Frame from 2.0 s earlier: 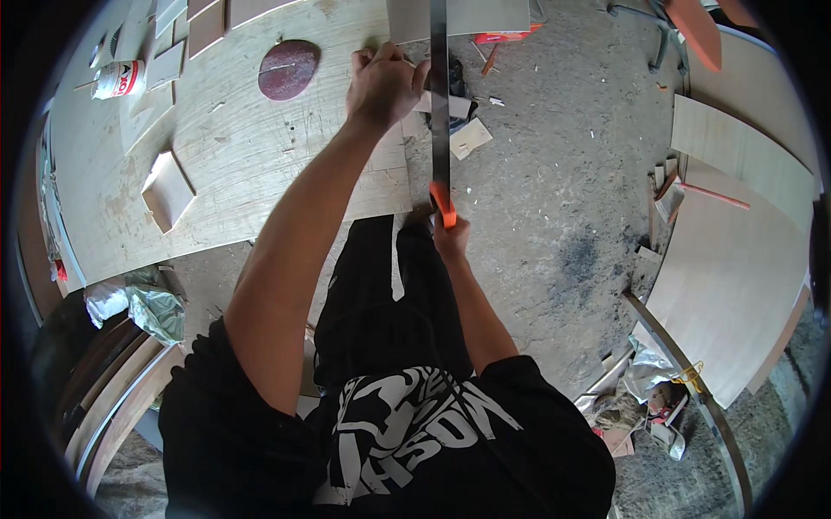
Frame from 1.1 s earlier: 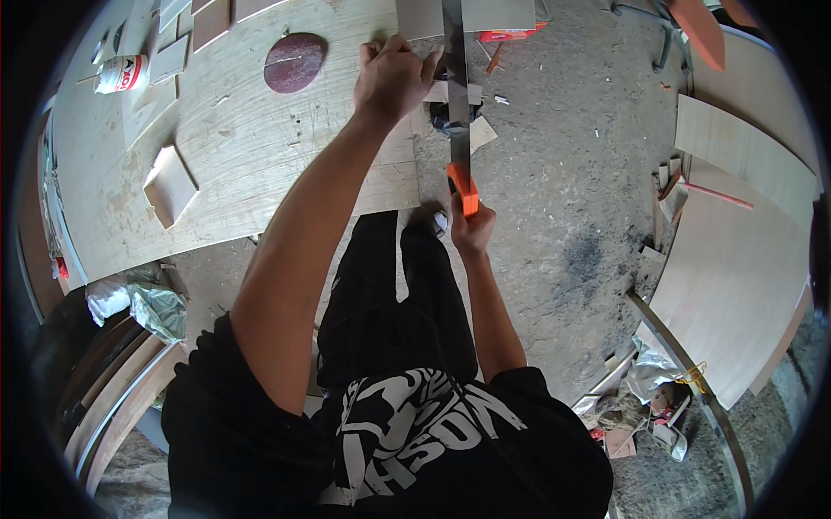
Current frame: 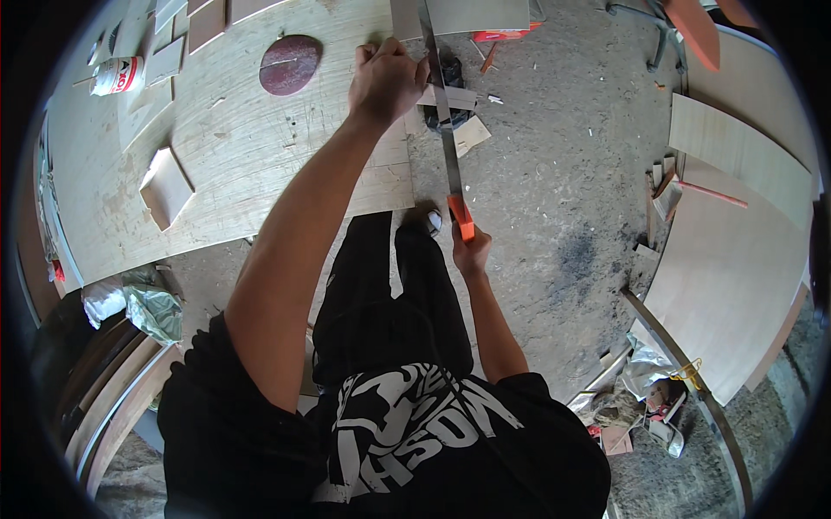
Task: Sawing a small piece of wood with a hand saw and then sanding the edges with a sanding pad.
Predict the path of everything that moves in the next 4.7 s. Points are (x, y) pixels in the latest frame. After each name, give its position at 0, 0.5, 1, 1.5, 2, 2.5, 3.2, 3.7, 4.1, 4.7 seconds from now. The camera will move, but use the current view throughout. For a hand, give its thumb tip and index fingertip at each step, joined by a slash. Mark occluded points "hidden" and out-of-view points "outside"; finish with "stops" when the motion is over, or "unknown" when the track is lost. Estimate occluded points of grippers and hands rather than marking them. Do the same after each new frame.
hand saw with orange handle: (447, 134) (451, 105) (433, 125) (441, 122) (442, 116) (434, 114) (431, 115) (433, 133) (465, 144) (440, 119)
small thin wood strip: (441, 96) (439, 88) (420, 116) (421, 110) (419, 114) (418, 114) (415, 119) (419, 124) (423, 116) (421, 111)
left hand: (430, 60)/(404, 77) (434, 60)/(407, 74) (413, 93)/(395, 77) (407, 79)/(403, 44) (401, 80)/(398, 46) (402, 85)/(400, 46) (395, 84)/(396, 47) (400, 87)/(399, 49) stops
right hand: (454, 227)/(455, 230) (447, 183)/(449, 193) (438, 211)/(442, 223) (442, 204)/(448, 214) (444, 199)/(449, 210) (442, 199)/(446, 206) (442, 203)/(442, 204) (447, 223)/(449, 227) (454, 246)/(456, 256) (449, 205)/(453, 219)

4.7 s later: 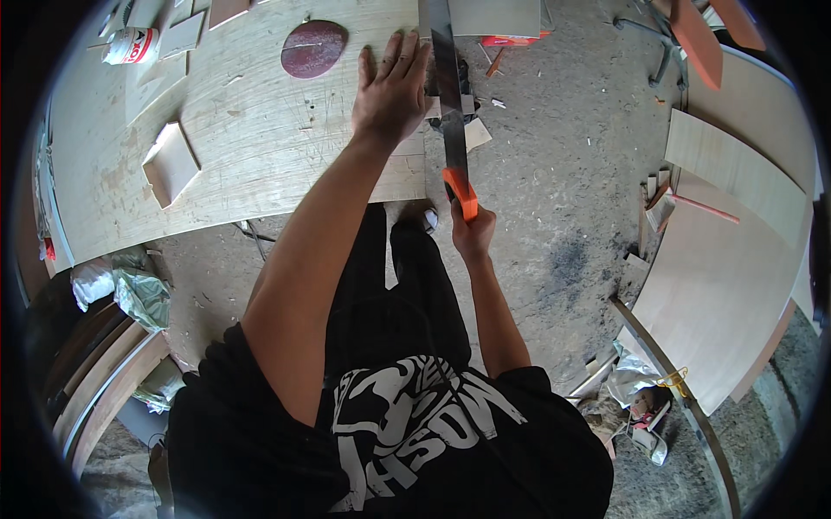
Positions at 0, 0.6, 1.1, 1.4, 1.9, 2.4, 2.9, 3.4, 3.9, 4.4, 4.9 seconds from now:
hand saw with orange handle: (452, 117) (447, 115) (444, 141) (445, 128) (443, 111) (454, 146) (447, 118) (443, 118) (463, 141) (447, 113) (443, 116)
left hand: (423, 78)/(426, 42) (425, 81)/(431, 68) (421, 80)/(427, 58) (416, 77)/(429, 43) stops
right hand: (454, 201)/(457, 214) (454, 198)/(456, 208) (463, 239)/(465, 247) (456, 221)/(457, 227) (450, 201)/(455, 209) (458, 244)/(462, 252) (456, 206)/(458, 212) (451, 209)/(454, 216) (462, 239)/(465, 250) (455, 198)/(457, 207) (451, 202)/(455, 211)

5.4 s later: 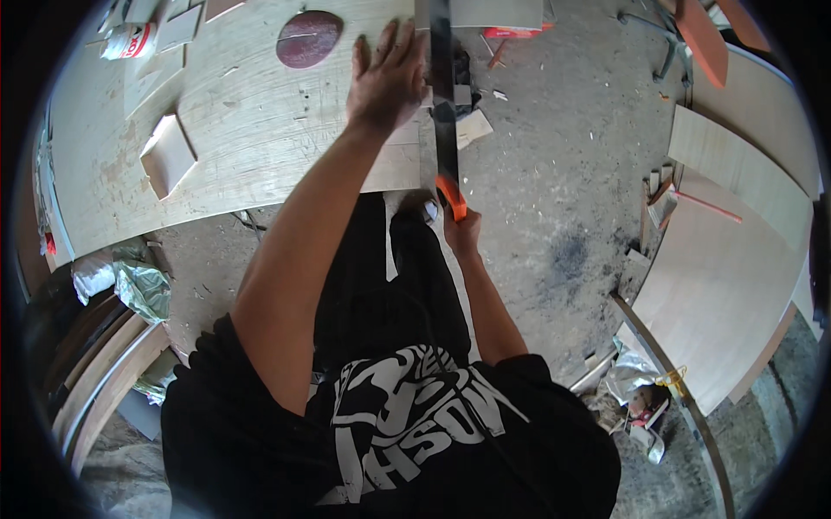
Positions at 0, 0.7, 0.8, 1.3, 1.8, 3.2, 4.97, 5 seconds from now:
hand saw with orange handle: (444, 117) (442, 126) (443, 111) (441, 108) (441, 125) (433, 112) (421, 90) (421, 91)

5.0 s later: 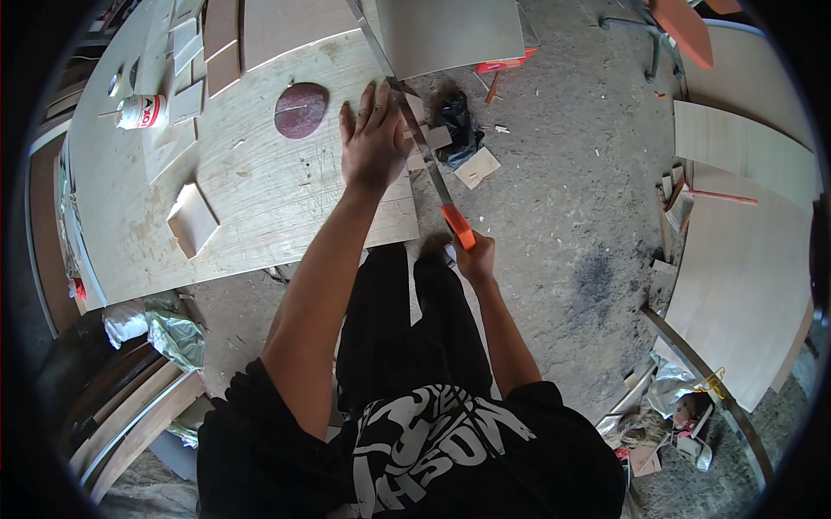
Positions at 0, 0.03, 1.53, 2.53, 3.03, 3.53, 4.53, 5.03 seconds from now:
hand saw with orange handle: (419, 140) (419, 141) (446, 148) (429, 144) (438, 147) (435, 148) (428, 145) (427, 138)
small thin wood strip: (423, 141) (424, 144) (423, 147) (419, 165) (418, 148) (418, 140) (414, 137) (406, 121)
left hand: (398, 126)/(400, 96) (398, 126)/(401, 96) (406, 124)/(399, 106) (407, 144)/(406, 127) (409, 144)/(407, 136) (406, 152)/(412, 124) (404, 155)/(407, 153) (401, 146)/(391, 129)
right hand: (455, 237)/(459, 243) (455, 238)/(459, 243) (460, 271)/(465, 284) (439, 242)/(446, 256) (440, 246)/(445, 258) (440, 248)/(445, 260) (436, 242)/(441, 257) (434, 238)/(440, 250)

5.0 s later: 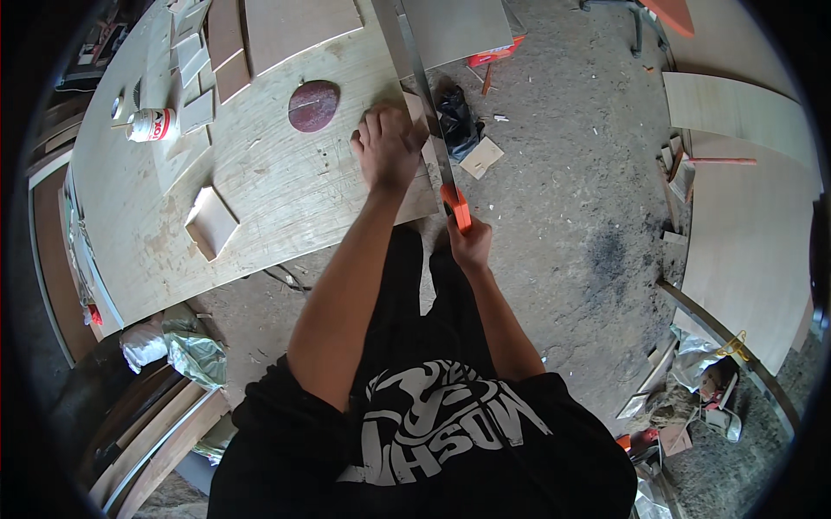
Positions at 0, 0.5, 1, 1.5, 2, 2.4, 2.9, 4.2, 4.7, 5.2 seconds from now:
hand saw with orange handle: (434, 125) (435, 133) (434, 139) (434, 130) (429, 131) (430, 131) (454, 154) (439, 147) (451, 150) (442, 145)
left hand: (410, 132)/(400, 117) (409, 124)/(388, 90) stops
right hand: (450, 219)/(458, 230) (454, 221)/(460, 233) (456, 223)/(461, 231) (460, 211)/(465, 218) (460, 210)/(463, 214) (456, 209)/(458, 210) (481, 239)/(482, 239) (483, 226)/(486, 228) (484, 228)/(490, 236) (481, 224)/(487, 229)

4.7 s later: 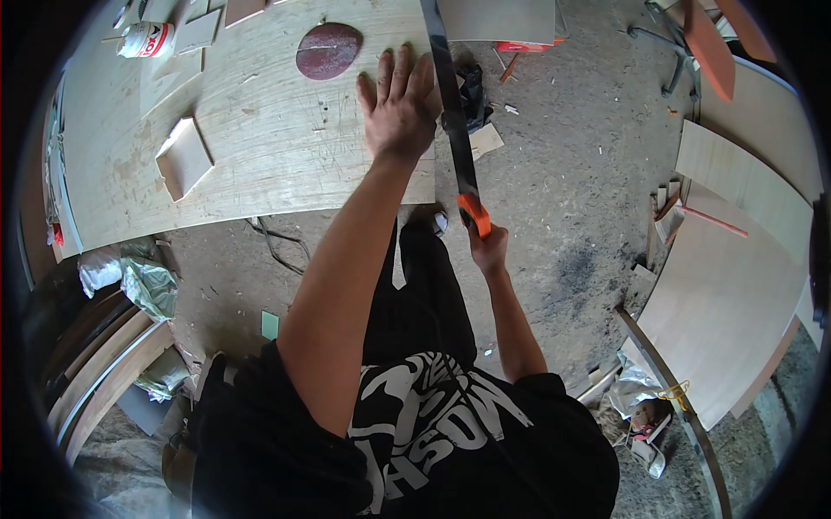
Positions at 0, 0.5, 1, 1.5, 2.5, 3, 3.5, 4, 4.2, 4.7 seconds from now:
hand saw with orange handle: (458, 132) (451, 126) (447, 131) (443, 136) (450, 134) (456, 138) (461, 157) stops
small thin wood strip: (439, 93) (442, 86) (441, 84) (443, 87) (440, 84) (444, 84) (450, 82) (445, 80) (442, 72) (455, 74)
left hand: (430, 93)/(420, 57) (427, 90)/(418, 56) (423, 92)/(414, 57) (423, 91)/(419, 55) (424, 93)/(416, 58) (431, 94)/(419, 56) (439, 75)/(421, 41) (426, 80)/(418, 68) (425, 82)/(426, 65) (427, 104)/(436, 77)
right hand: (471, 222)/(474, 231) (469, 217)/(474, 224) (468, 225)/(470, 231) (464, 226)/(468, 230) (479, 222)/(483, 231) (481, 229)/(485, 239) (463, 259)/(466, 267) (455, 252)/(457, 266) (465, 252)/(463, 270) (465, 261)/(463, 277)

